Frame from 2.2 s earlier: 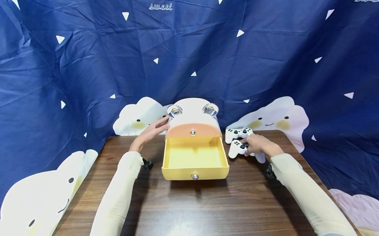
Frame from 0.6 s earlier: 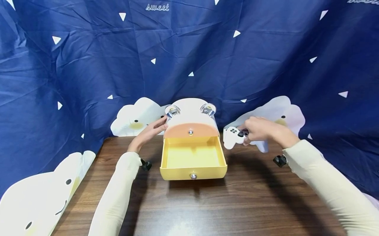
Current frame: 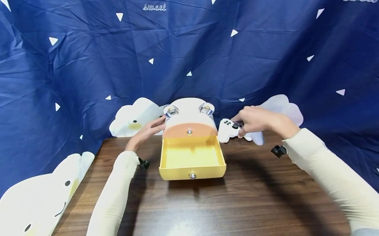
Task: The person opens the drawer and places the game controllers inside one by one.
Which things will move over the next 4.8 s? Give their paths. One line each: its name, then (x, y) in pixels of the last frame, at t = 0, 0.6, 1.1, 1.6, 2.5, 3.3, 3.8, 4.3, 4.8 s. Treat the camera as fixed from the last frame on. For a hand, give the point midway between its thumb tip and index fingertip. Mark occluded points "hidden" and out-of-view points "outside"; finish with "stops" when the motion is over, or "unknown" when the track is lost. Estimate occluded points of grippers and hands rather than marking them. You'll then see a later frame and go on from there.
white game controller: (240, 130) (226, 127) (219, 128) (210, 132) (198, 142) (194, 151) (193, 153) stops
right hand: (239, 132) (231, 130) (218, 129) (213, 135) (202, 143) (196, 153) (196, 155) (195, 152) (194, 154)

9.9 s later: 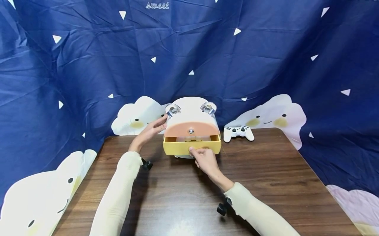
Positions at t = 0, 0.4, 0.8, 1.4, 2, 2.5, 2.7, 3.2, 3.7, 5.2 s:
right hand: (194, 152) (194, 146) (194, 145) (198, 146) (199, 158) (195, 157) (195, 157) (195, 158) (195, 158) (195, 177)

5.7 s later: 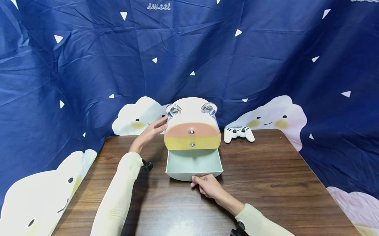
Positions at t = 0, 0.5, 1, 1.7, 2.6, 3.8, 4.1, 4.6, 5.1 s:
white game controller: (239, 133) (239, 133) (239, 133) (239, 133) (239, 133) (238, 134) (238, 137) (239, 139) (239, 141)
right hand: (196, 182) (197, 185) (196, 185) (217, 170) (241, 128) (241, 133) (242, 137) (242, 141) (242, 143)

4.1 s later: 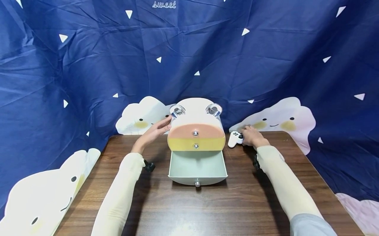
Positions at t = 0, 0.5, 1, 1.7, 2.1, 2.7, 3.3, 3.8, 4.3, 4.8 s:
white game controller: (243, 138) (244, 141) (244, 143) (246, 141) (249, 140) (253, 139) (252, 143) (245, 145) (238, 145) (230, 149)
right hand: (247, 139) (247, 143) (247, 145) (249, 144) (251, 143) (253, 143) (250, 144) (247, 149) (240, 150) (232, 153)

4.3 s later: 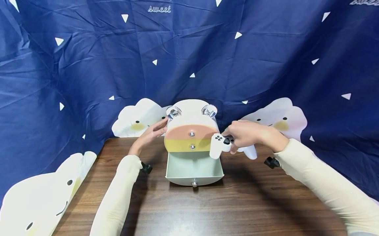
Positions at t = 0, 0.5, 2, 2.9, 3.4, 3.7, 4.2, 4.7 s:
white game controller: (233, 144) (225, 148) (203, 158) (196, 163) stops
right hand: (235, 149) (228, 152) (206, 160) (200, 168) (200, 169) (199, 170) (198, 169) (198, 166)

